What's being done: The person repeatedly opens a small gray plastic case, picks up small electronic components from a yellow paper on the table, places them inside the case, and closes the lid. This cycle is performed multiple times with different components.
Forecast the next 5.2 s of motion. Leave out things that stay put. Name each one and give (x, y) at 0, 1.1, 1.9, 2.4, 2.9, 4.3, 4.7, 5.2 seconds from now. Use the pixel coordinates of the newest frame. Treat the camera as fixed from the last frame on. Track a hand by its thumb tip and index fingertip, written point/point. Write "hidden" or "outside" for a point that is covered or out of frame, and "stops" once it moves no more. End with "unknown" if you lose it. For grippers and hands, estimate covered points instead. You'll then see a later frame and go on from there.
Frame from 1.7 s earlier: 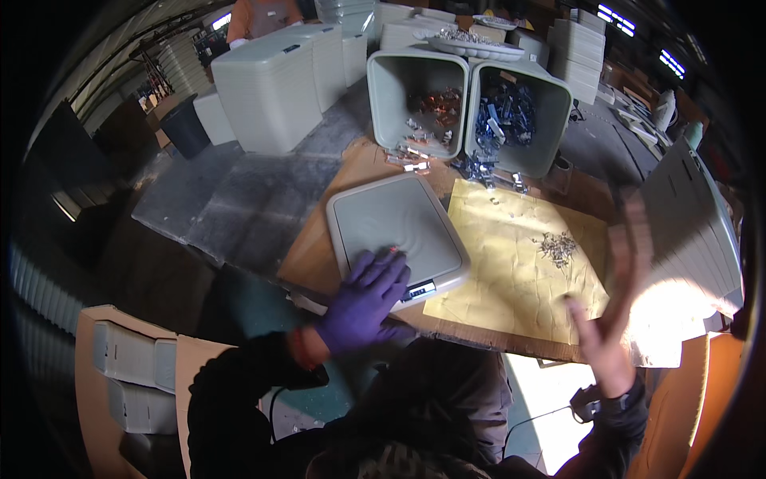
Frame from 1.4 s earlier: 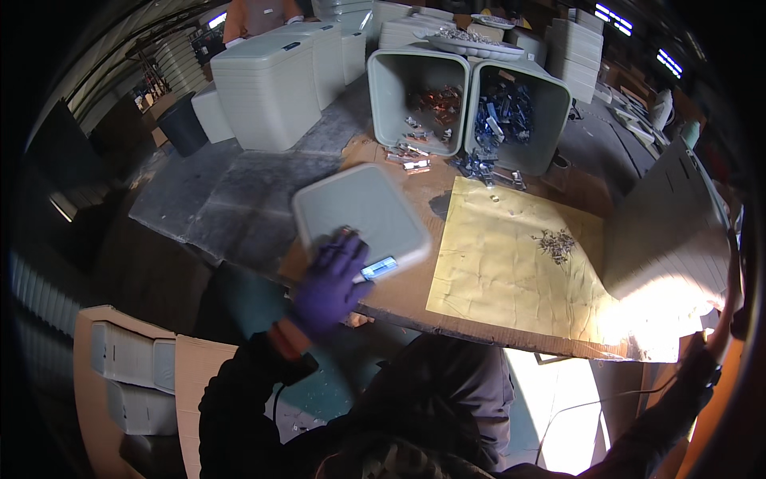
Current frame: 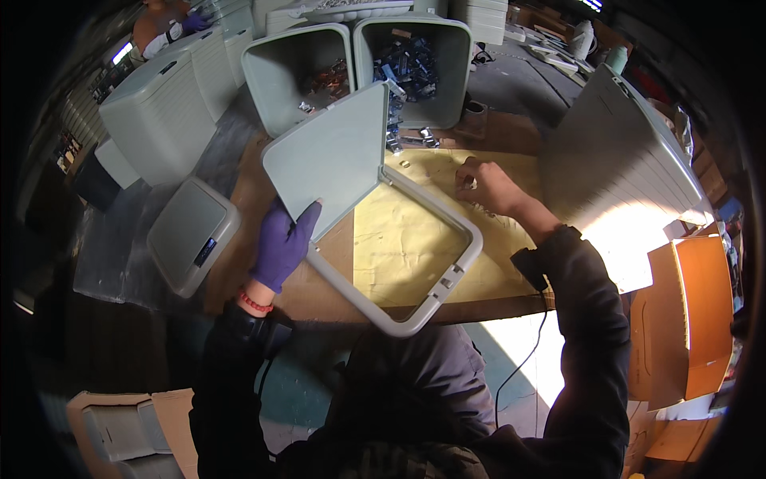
right hand: (463, 194)/(463, 184) (330, 240)/(328, 232) (348, 229)/(364, 196) (479, 180)/(484, 177) (426, 174)/(422, 160) (391, 175)/(391, 170) (389, 179)/(392, 172) (387, 170)/(402, 165)

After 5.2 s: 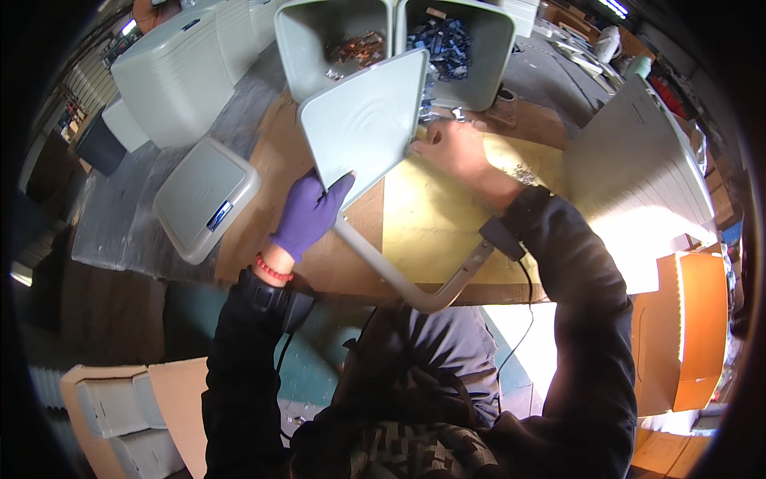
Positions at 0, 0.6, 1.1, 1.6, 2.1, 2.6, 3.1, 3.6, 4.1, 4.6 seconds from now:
gray hinged plastic lid: (385, 180) (385, 184) (358, 144) (344, 142) (379, 165) (391, 181) (391, 180) (391, 181) (390, 179) (386, 176)
left hand: (349, 177)/(347, 172) (351, 170)/(345, 168) (320, 144)/(316, 163) (307, 138)/(314, 144) (333, 156)/(334, 159) (353, 176)/(347, 174) (354, 176)/(348, 173) (354, 175)/(348, 171) (352, 176)/(346, 173) (347, 177)/(342, 171)
right hand: (418, 146)/(432, 143) (436, 254)/(432, 247) (422, 309)/(412, 295) (414, 289)/(411, 281) (463, 142)/(455, 130) (422, 145)/(423, 140) (426, 148)/(425, 144) (428, 151)/(431, 152) (424, 145)/(424, 143) (421, 157)/(424, 147)

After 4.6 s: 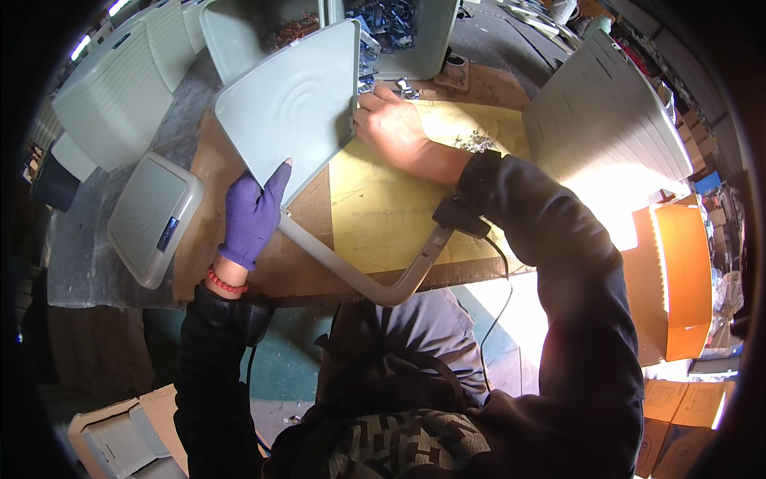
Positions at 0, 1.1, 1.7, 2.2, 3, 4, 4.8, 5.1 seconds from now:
gray hinged plastic lid: (329, 162) (308, 171) (300, 170) (302, 168) (302, 159) (319, 145) (311, 152) (320, 172)
shiny blue latch button: hidden hidden hidden hidden hidden (369, 235) (360, 256) (356, 266)
left hand: (287, 170)/(283, 164) (240, 167)/(234, 155) (237, 168)/(228, 154) (239, 166)/(231, 155) (249, 170)/(245, 164) (231, 171)/(215, 149) (388, 252)/(363, 214) (359, 289)/(333, 256)
right hand: (367, 135)/(368, 124) (470, 49)/(481, 70) (462, 52)/(472, 66) (454, 56)/(465, 69) (415, 54)/(421, 53) (395, 224)/(377, 212) (396, 252)/(376, 200) (389, 312)/(355, 237)

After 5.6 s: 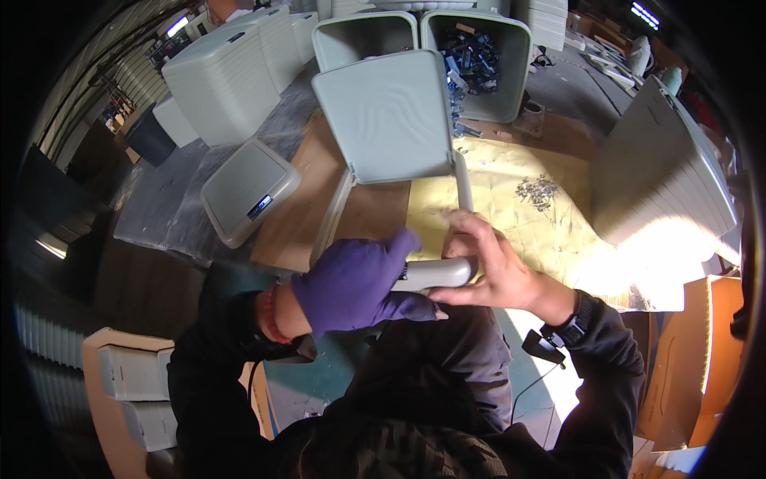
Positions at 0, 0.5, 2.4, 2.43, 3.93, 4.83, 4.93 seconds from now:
gray hinged plastic lid: (395, 174) (410, 214) (250, 181) stops
gray hinged plastic lid: hidden hidden (430, 285) (437, 262) (426, 187) (426, 180) (426, 181)
shiny blue latch button: (402, 272) (434, 272) (258, 197) stops
left hand: (417, 296)/(405, 231) (436, 323)/(417, 250) (380, 196)/(390, 161) (383, 195)/(392, 166) (380, 180)/(378, 164) (382, 177)/(384, 171) (383, 179)/(384, 170)
right hand: (435, 295)/(445, 203) (513, 220)/(511, 185) (501, 194)/(490, 179) (502, 187)/(492, 174) (468, 203)/(463, 190) (391, 206)/(389, 202) (389, 208)/(389, 204)

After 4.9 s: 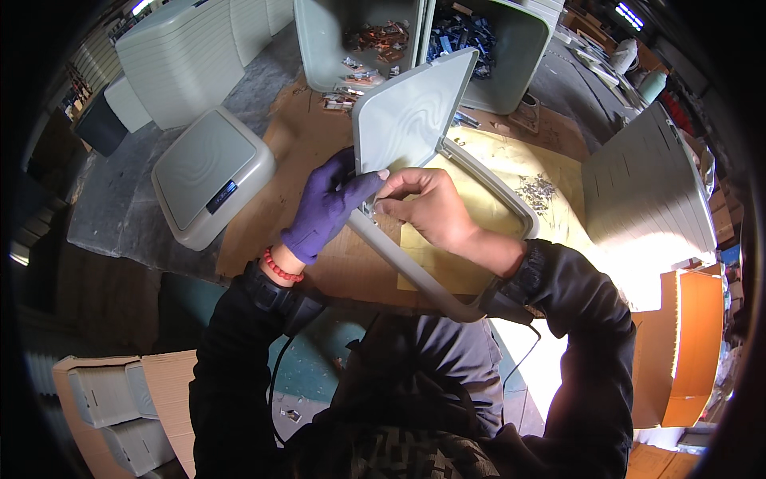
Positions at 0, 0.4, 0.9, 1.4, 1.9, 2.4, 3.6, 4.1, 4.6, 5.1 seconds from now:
gray hinged plastic lid: (430, 180) (429, 179) (424, 178) (418, 180) (416, 180) (419, 185) (419, 180) (394, 168) (413, 166) (413, 166)
shiny blue latch button: hidden hidden hidden hidden hidden hidden hidden (458, 115) (468, 262) (451, 263)
left hand: (381, 176)/(379, 163) (378, 176)/(376, 161) (366, 167)/(368, 153) (356, 171)/(356, 165) (355, 171)/(355, 164) (372, 177)/(367, 171) (377, 176)/(371, 173) (348, 156)/(338, 149) (302, 130)/(288, 108) (351, 198)/(364, 155)
right hand: (380, 207)/(381, 202) (376, 210)/(377, 203) (372, 212)/(389, 186) (527, 186)/(527, 178) (515, 181)/(513, 173) (444, 150)/(445, 145) (444, 151)/(454, 142) (464, 127)/(465, 113) (480, 261)/(461, 247) (464, 258)/(458, 252)

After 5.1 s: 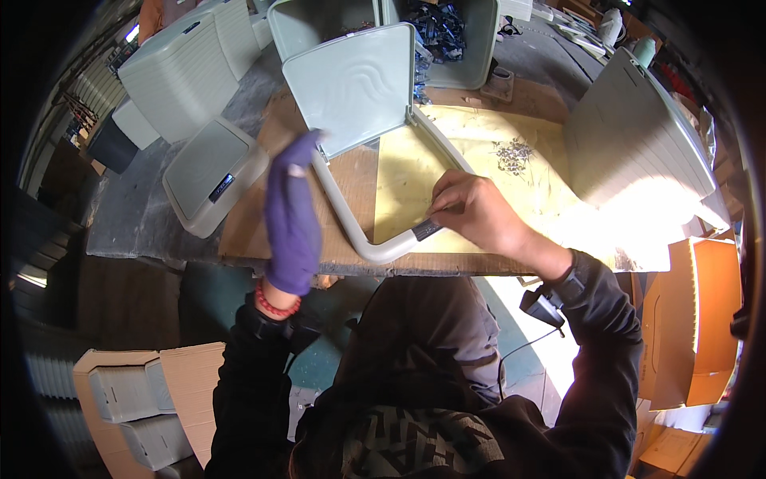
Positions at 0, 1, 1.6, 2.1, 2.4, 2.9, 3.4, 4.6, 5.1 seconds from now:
gray hinged plastic lid: (373, 141) (380, 150) (384, 139) (377, 144) (391, 179) (250, 154) (212, 163) stops
shiny blue latch button: (426, 228) hidden hidden (410, 236) (420, 240) (294, 223) (224, 179) (215, 177) (215, 177)
left hand: (309, 166)/(322, 133) (382, 232)/(351, 225) (402, 263)/(376, 226) (408, 66)/outside (416, 253)/(395, 184) (282, 245)/(247, 204) (216, 205)/(193, 182) (350, 150)/(345, 140) (349, 154)/(347, 142)
right hand: (437, 221)/(431, 216) (382, 266)/(418, 148) (405, 247)/(444, 123) (449, 222)/(491, 145) (490, 186)/(493, 156) (512, 247)/(522, 149) unknown

